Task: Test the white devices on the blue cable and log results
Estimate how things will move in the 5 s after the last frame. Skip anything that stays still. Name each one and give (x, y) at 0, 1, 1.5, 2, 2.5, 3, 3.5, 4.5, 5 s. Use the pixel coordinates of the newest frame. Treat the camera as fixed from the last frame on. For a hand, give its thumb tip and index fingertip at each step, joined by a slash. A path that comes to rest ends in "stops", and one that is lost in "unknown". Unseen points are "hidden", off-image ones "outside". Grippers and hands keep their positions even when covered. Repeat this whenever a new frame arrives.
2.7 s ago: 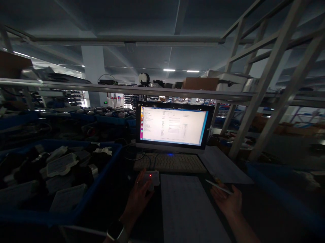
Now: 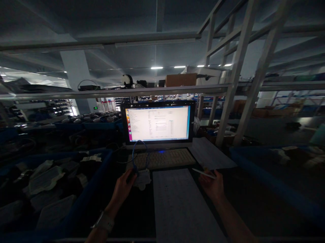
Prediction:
white pen: (204, 173) (244, 177) (245, 180) stops
blue cable: (137, 144) (139, 149) stops
right hand: (211, 168)/(209, 176) (232, 180)/(233, 174) (235, 183)/(234, 178) (235, 182)/(235, 176) (235, 182)/(237, 176) stops

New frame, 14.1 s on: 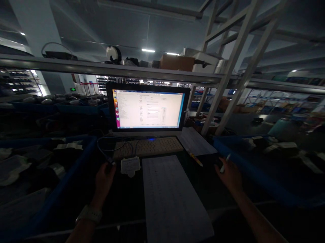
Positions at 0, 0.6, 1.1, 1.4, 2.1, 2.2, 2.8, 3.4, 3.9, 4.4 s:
white pen: (225, 163) (225, 163) (225, 163) (225, 163) (225, 163) (225, 163) (238, 219) (226, 193) (215, 169) (196, 173)
paper log sheet: (171, 193) (171, 193) (171, 193) (171, 193) (171, 193) (171, 193) (171, 193) (169, 190) (166, 186) (162, 163)
right hand: (216, 164)/(217, 158) (216, 164)/(217, 158) (216, 164)/(218, 158) (216, 164)/(217, 158) (216, 164)/(217, 158) (216, 164)/(217, 158) (219, 215)/(221, 209) unknown

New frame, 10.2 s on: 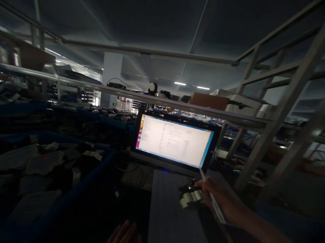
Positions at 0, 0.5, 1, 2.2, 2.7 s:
white pen: (212, 197) (146, 195) (176, 206) (226, 235) (229, 238)
white device with label: (191, 196) (136, 212) (134, 202) (131, 199) (131, 198)
right hand: (204, 198)/(200, 192) (143, 198)/(135, 195) (170, 211)/(170, 211) (217, 218)/(217, 231) (224, 221)/(217, 230)

